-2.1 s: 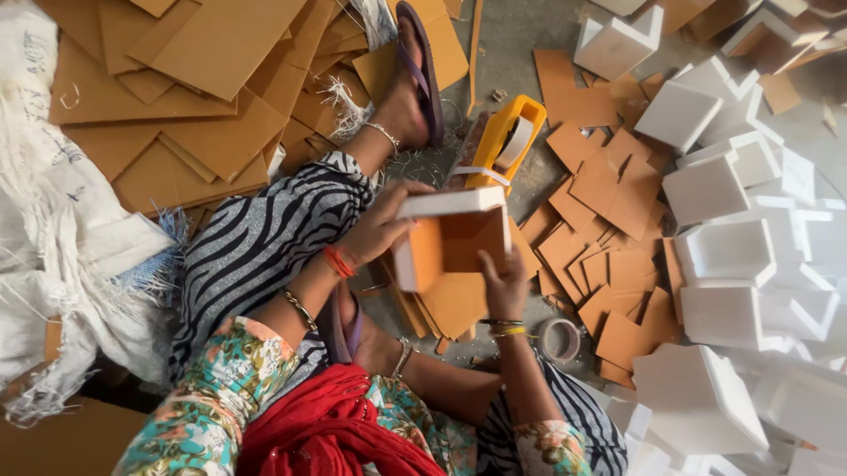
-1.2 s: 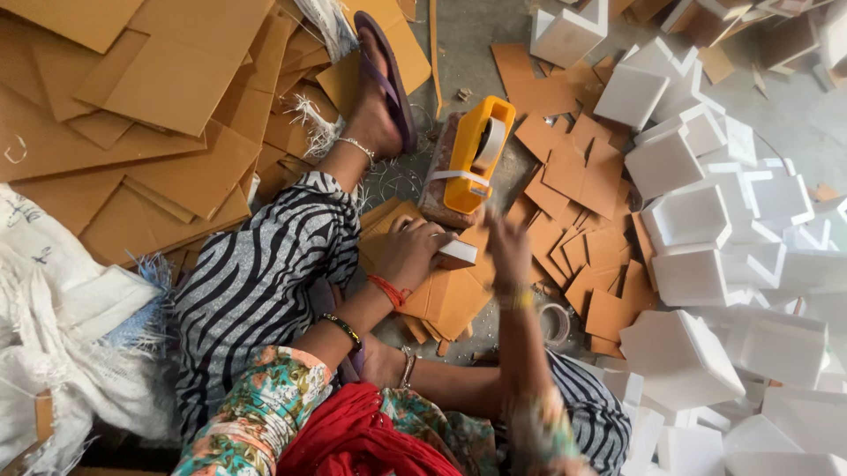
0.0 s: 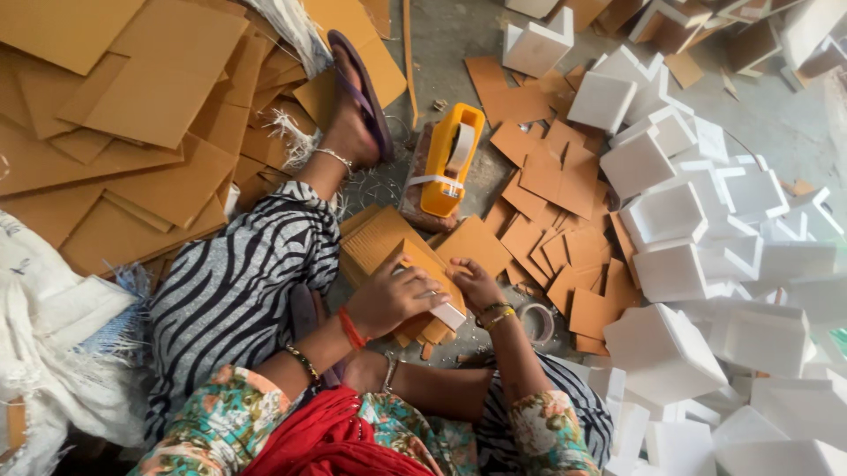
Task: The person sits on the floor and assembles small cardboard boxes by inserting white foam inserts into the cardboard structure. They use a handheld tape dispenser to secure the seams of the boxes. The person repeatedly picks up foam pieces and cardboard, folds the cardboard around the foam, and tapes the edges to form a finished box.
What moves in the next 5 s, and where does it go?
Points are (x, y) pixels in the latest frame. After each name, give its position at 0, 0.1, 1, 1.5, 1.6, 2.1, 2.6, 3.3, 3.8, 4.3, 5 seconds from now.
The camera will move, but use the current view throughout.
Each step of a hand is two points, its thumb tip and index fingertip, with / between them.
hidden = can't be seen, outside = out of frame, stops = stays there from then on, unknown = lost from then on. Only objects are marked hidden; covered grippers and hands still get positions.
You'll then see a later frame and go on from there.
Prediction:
white foam corner clad in brown cardboard: (426, 288) (426, 268) (416, 267) (420, 266) (420, 264) (426, 267) (451, 278) (424, 273) (426, 286) stops
left hand: (427, 300)/(443, 292) (407, 266)/(432, 254) (423, 261)/(433, 243) (417, 263)/(430, 238) (420, 259)/(434, 239) (418, 251)/(435, 243) (426, 264)/(414, 212) (411, 257)/(405, 225) (431, 270)/(417, 242) (428, 272)/(413, 242) (421, 262)/(414, 243)
right hand: (457, 268)/(453, 262) (463, 253)/(458, 246) (470, 158)/(469, 179) (427, 271)/(442, 280) (423, 271)/(446, 256) (442, 239)/(436, 232) (510, 259)/(489, 246) (466, 164)/(470, 176) (431, 281)/(466, 255) (435, 282)/(452, 248) (446, 281)/(481, 257)

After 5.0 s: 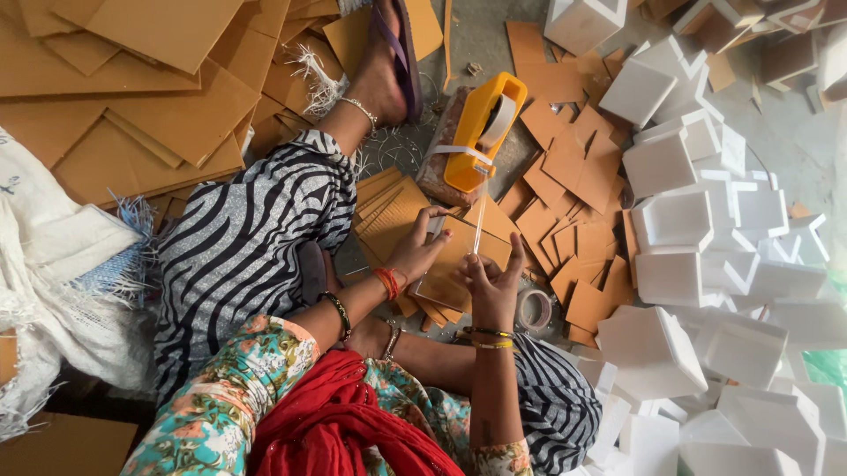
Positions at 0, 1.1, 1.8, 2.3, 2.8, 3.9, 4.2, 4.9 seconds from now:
white foam corner clad in brown cardboard: (454, 262) (459, 272) (465, 282) (460, 292) (512, 318) hidden hidden hidden
white foam corner piece: (650, 352) (650, 352) (650, 352) (650, 352) hidden (636, 333) (597, 245) (462, 277)
tan L-shaped outer cardboard sheet: hidden hidden hidden hidden (444, 262) (444, 262) (444, 262) (430, 245)
left hand: (449, 235)/(443, 214) (461, 266)/(450, 228) (460, 280)/(459, 223) (449, 336)/(483, 281) (431, 259)/(437, 214) (395, 259)/(399, 250) (387, 251)/(384, 232) (386, 257)/(393, 207)
right hand: (476, 259)/(511, 238) (467, 261)/(473, 256) (492, 187)/(480, 206) (479, 258)/(484, 215) (489, 282)/(477, 283) (663, 328)/(676, 310) (634, 284)/(625, 259) (479, 261)/(503, 243)

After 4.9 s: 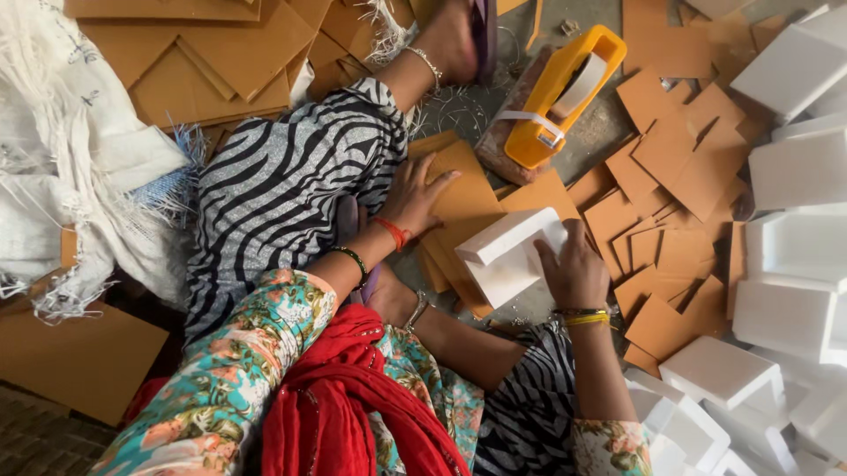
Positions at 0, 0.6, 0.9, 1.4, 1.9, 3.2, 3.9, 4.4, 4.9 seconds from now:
white foam corner piece: (513, 254) (504, 246) (502, 242) (504, 242) (504, 249) (499, 228) (491, 217) (489, 210) (490, 205)
tan L-shaped outer cardboard sheet: (490, 218) (525, 234) (525, 234) (525, 234) (525, 234) (525, 234) (525, 234) (528, 216) (497, 214)
orange-brown inner cardboard liner: hidden hidden (665, 264) (653, 249) (663, 193) (476, 260) (469, 243) (472, 242) (473, 235)
left hand: (442, 222)/(457, 173) (473, 231)/(500, 191) (472, 228)/(494, 187) (478, 225)/(499, 185) (487, 228)/(513, 193) (477, 210)/(492, 187) (463, 221)/(484, 179) (457, 212)/(477, 170) (453, 207)/(462, 171)
right hand: (536, 240)/(567, 226) (589, 224)/(604, 200) (645, 263)/(697, 246) (626, 252)/(669, 231) (628, 199)/(660, 168) (449, 279)/(454, 241) (542, 255)/(543, 229) (537, 253)/(551, 226) (519, 241)/(522, 215)

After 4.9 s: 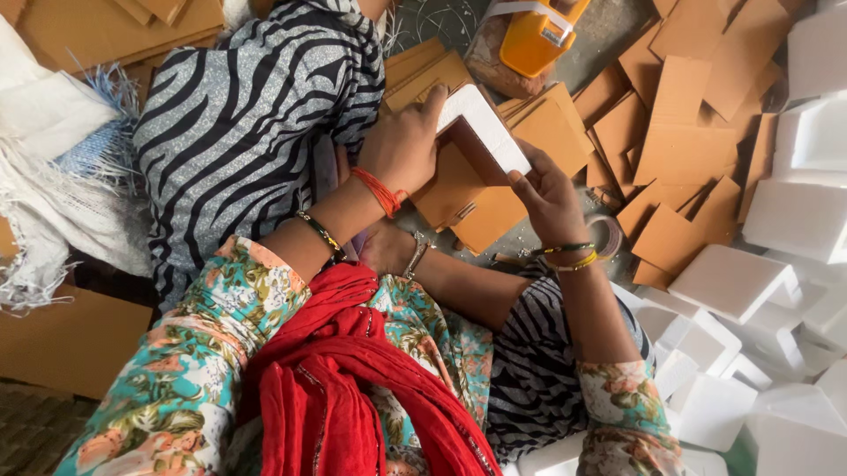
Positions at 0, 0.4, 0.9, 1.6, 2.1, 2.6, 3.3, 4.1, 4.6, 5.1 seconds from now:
white foam corner piece: (474, 132) (473, 122) (473, 120) (491, 112) (497, 129) (472, 113) (481, 135) (480, 125) (485, 126) (475, 182)
tan L-shaped outer cardboard sheet: (483, 143) (467, 119) (466, 133) (480, 129) (487, 138) (483, 76) (475, 140) (466, 144) (469, 141) (477, 162)
orange-brown inner cardboard liner: (457, 169) (451, 170) (446, 163) (457, 159) (464, 169) (471, 147) (444, 175) (447, 172) (446, 173) (458, 218)
left hand: (431, 138)/(438, 91) (466, 151)/(441, 58) (475, 143)/(483, 99) (462, 106)/(494, 83) (476, 112)/(497, 108) (427, 111)/(461, 81) (488, 122)/(486, 115) (485, 107)/(485, 107) (492, 117)/(492, 110) (470, 188)/(491, 191)
right hand: (510, 174)/(512, 142) (495, 149)/(502, 115) (574, 24)/(567, 34) (486, 144)/(511, 141) (527, 95)/(523, 106) (531, 152)/(528, 137) (512, 133)/(518, 102) (491, 150)/(492, 169) (550, 67)/(536, 71) (516, 166)/(508, 148)

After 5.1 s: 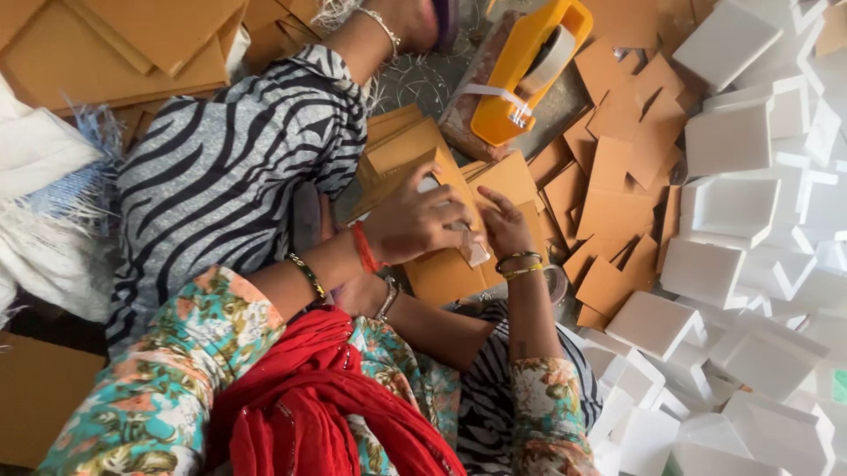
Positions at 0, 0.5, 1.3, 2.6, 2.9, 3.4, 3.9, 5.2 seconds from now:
white foam corner piece: (457, 225) (442, 184) (470, 179) (472, 240) (497, 223) (439, 210) (460, 197) (461, 229)
tan L-shaped outer cardboard sheet: (457, 205) (449, 184) (454, 189) (479, 213) (498, 219) (453, 219) (474, 201) (473, 249)
orange-brown inner cardboard liner: (439, 258) (441, 218) (434, 218) hidden (461, 230) hidden hidden (434, 233)
left hand: (464, 235)/(483, 239) (468, 165)/(462, 145) (477, 175)/(475, 163) (465, 257)/(492, 257) (465, 186)/(460, 128) (437, 178)/(449, 144) (462, 174)/(469, 154) (450, 289)/(498, 222)
right hand: (488, 209)/(481, 192) (470, 193)/(488, 169) (549, 153)/(534, 177) (518, 204)/(504, 188) (555, 202)/(538, 174) (532, 136)/(528, 126) (498, 192)/(495, 189) (479, 254)/(501, 209)

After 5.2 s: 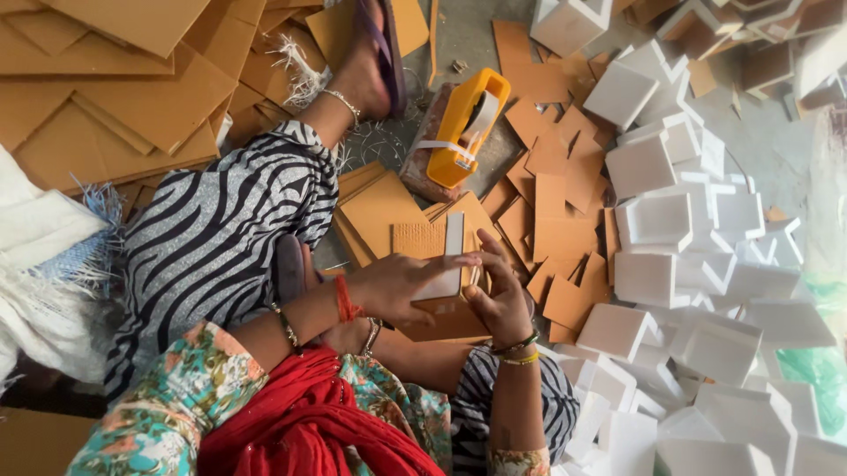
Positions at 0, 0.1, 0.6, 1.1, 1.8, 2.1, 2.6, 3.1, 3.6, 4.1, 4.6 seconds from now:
white foam corner piece: (443, 268) (450, 271) (743, 50) hidden hidden hidden hidden hidden hidden hidden hidden
tan L-shaped outer cardboard sheet: (457, 284) (464, 284) (743, 50) hidden hidden hidden hidden hidden hidden hidden hidden
white foam corner piece: (619, 331) (619, 331) (619, 331) (619, 331) (584, 244) (463, 258) (434, 253) (433, 239) (437, 242) (399, 263) (421, 223)
tan L-shaped outer cardboard sheet: (423, 245) (423, 245) (423, 245) (452, 289) (424, 233) (389, 220) (412, 216) (470, 217) (476, 228) stops
orange-brown inner cardboard liner: (560, 225) (560, 225) (560, 225) (560, 225) (560, 225) (560, 225) (560, 225) (560, 225) (568, 196) (482, 259) (459, 293)
left hand: (442, 323)/(473, 257) (425, 340)/(482, 284) (408, 228)/(407, 214) (416, 260)/(417, 211) (348, 192)/(346, 189) (336, 191)/(341, 188) (353, 191)/(352, 180) (385, 231)/(389, 194) (392, 227)/(397, 187) (381, 225)/(382, 217) (396, 226)/(400, 204)
right hand: (463, 288)/(475, 247) (465, 287)/(486, 237) (587, 225)/(570, 205) (650, 287)/(654, 270) (548, 266)/(572, 249) (433, 264)/(473, 194) (445, 251)/(460, 223) (473, 197)/(472, 180) (516, 204)/(543, 179) (436, 301)/(438, 225) (433, 319)/(427, 277)

